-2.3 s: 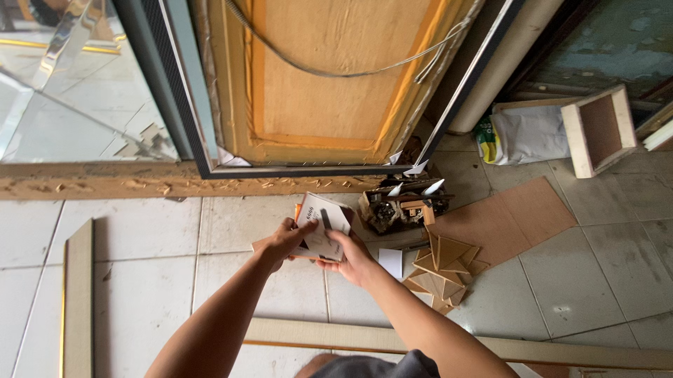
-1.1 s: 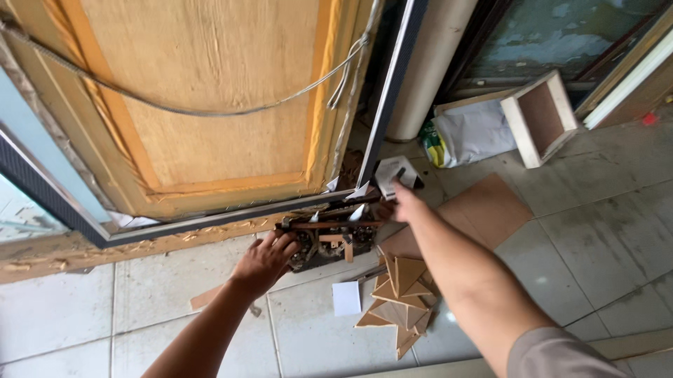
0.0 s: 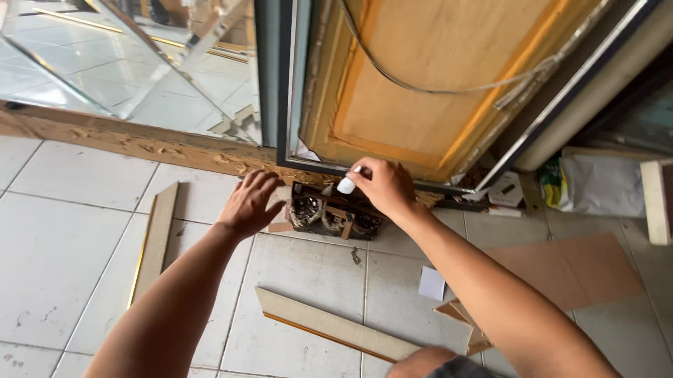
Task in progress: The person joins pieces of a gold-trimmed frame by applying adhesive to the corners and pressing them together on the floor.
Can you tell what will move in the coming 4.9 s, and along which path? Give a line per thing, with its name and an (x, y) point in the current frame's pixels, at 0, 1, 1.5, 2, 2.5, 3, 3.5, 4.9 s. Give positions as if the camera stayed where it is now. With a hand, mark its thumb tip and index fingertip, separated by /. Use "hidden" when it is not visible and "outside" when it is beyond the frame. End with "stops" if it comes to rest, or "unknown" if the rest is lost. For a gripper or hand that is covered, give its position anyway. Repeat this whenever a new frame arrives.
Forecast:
left hand: (281, 205)/(284, 184) outside outside outside outside outside outside outside
right hand: (350, 174)/(352, 170) outside outside outside outside outside outside outside

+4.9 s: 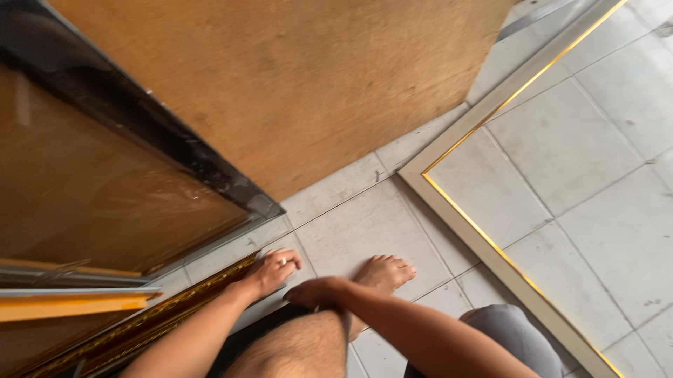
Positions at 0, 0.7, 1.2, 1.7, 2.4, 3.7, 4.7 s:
small white glue bottle: hidden hidden (377, 172) (466, 189) (503, 191) (497, 189) (497, 189)
short cream gold-trimmed frame piece: (505, 273) (505, 273) (505, 273) (505, 273) (505, 273) (516, 329) (466, 283)
long cream gold-trimmed frame piece: (510, 86) (510, 86) (510, 86) (510, 86) (510, 86) (483, 111) (491, 110)
ornate gold moulding strip: (179, 307) (139, 331) hidden hidden hidden hidden hidden
left hand: (291, 266)/(301, 272) (288, 231)/(290, 237) (385, 160)/(371, 164) (440, 183)/(436, 156) (434, 214)/(447, 159) (414, 172)/(419, 147) (380, 209)/(392, 175)
right hand: (304, 309)/(288, 306) (295, 227)/(297, 227) (372, 179)/(371, 160) (474, 190)/(473, 185) (492, 192)/(517, 193) (437, 265)/(456, 255) (402, 246)/(424, 222)

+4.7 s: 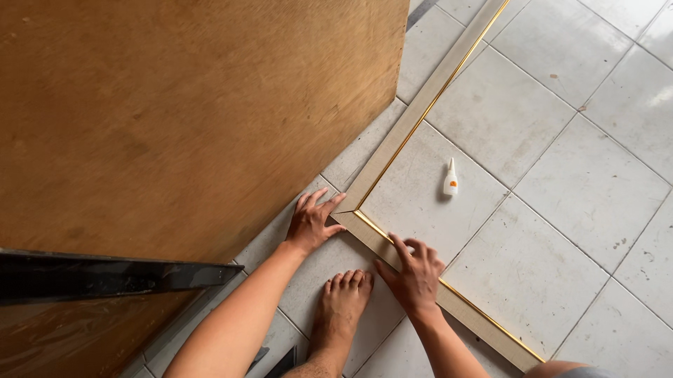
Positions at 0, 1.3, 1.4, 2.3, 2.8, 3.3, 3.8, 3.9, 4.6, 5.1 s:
small white glue bottle: (451, 180) (451, 180) (451, 180) (451, 180) (451, 180) (436, 201) (423, 212) (422, 212) (449, 229) hidden
long cream gold-trimmed frame piece: (423, 103) (412, 116) (410, 115) (418, 115) (419, 109) (419, 109) (419, 109) (419, 109) (419, 109) hidden
left hand: (344, 231)/(344, 194) (336, 225)/(340, 202) (334, 225)/(339, 202) (330, 223)/(332, 213) (304, 214)/(318, 208) (337, 234)/(331, 214) (353, 234)/(347, 208) (359, 236)/(352, 209) (482, 299)/(479, 295) outside
right hand: (376, 265)/(391, 234) (374, 253)/(379, 225) (376, 242)/(382, 220) (358, 244)/(364, 219) (424, 189)/(436, 174) (428, 204)/(442, 196) (415, 220)/(427, 204) (414, 222)/(425, 203) (474, 253)/(489, 231) outside/(612, 373)

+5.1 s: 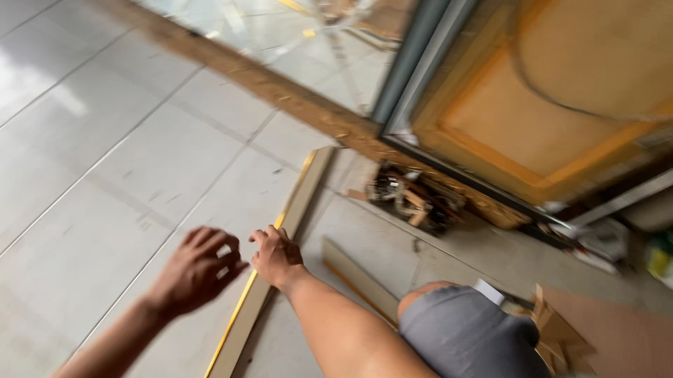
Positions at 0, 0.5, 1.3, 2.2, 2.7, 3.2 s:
left hand: (247, 265)/(241, 262) (308, 207)/(300, 212) (412, 214)/(402, 216) (436, 247)/(441, 243) unknown
right hand: (259, 251)/(254, 241) (313, 244)/(319, 234) (435, 181)/(431, 163) (440, 236)/(442, 235) unknown

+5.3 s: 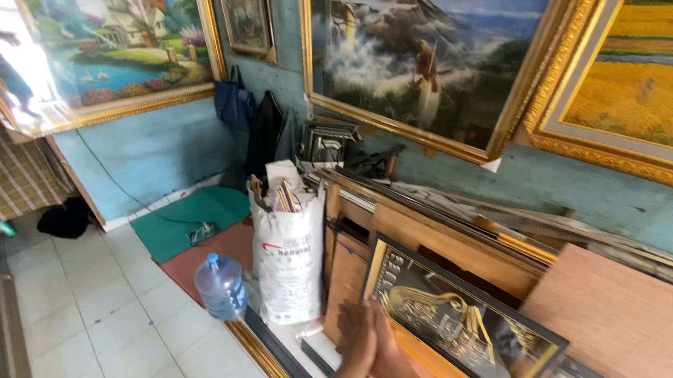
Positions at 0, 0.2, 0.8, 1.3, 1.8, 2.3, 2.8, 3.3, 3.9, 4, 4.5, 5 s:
small scrap of white paper: hidden hidden hidden hidden hidden hidden (277, 177) (335, 163) (296, 252) (297, 277) outside outside
left hand: (367, 301)/(344, 304) (338, 284)/(327, 271) (292, 254)/(296, 258) (277, 189)/(277, 195) (285, 193)/(281, 194) (273, 177)/(273, 178) (272, 178)/(271, 175) (269, 193)/(274, 186) (299, 253)/(296, 253) (300, 278)/(296, 278) outside outside

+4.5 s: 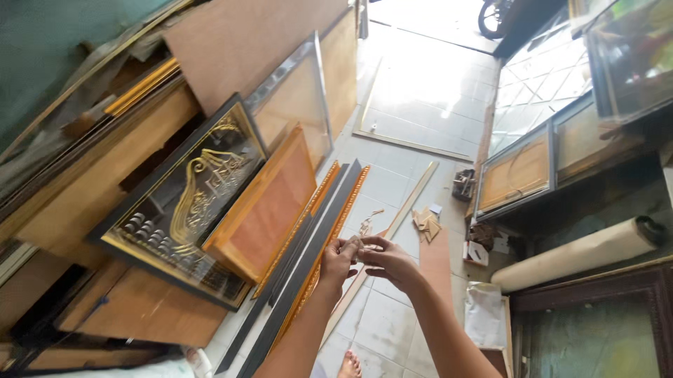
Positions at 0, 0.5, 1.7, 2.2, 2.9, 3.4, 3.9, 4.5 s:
small scrap of white paper: (355, 248) (405, 239) (410, 228) (427, 180) (411, 93) (429, 79) (423, 105) (403, 127)
left hand: (358, 242)/(355, 248) (407, 233)/(401, 239) (417, 225)/(411, 229) (432, 176)/(429, 180) (414, 91)/(410, 94) (432, 82)/(427, 83) (426, 105)/(424, 104) (404, 127)/(404, 125)
right hand: (357, 254)/(360, 241) (410, 244)/(411, 238) (417, 232)/(418, 229) (432, 184)/(434, 182) (418, 88)/(418, 90) (437, 68)/(437, 72) (429, 97)/(429, 99) (402, 125)/(404, 127)

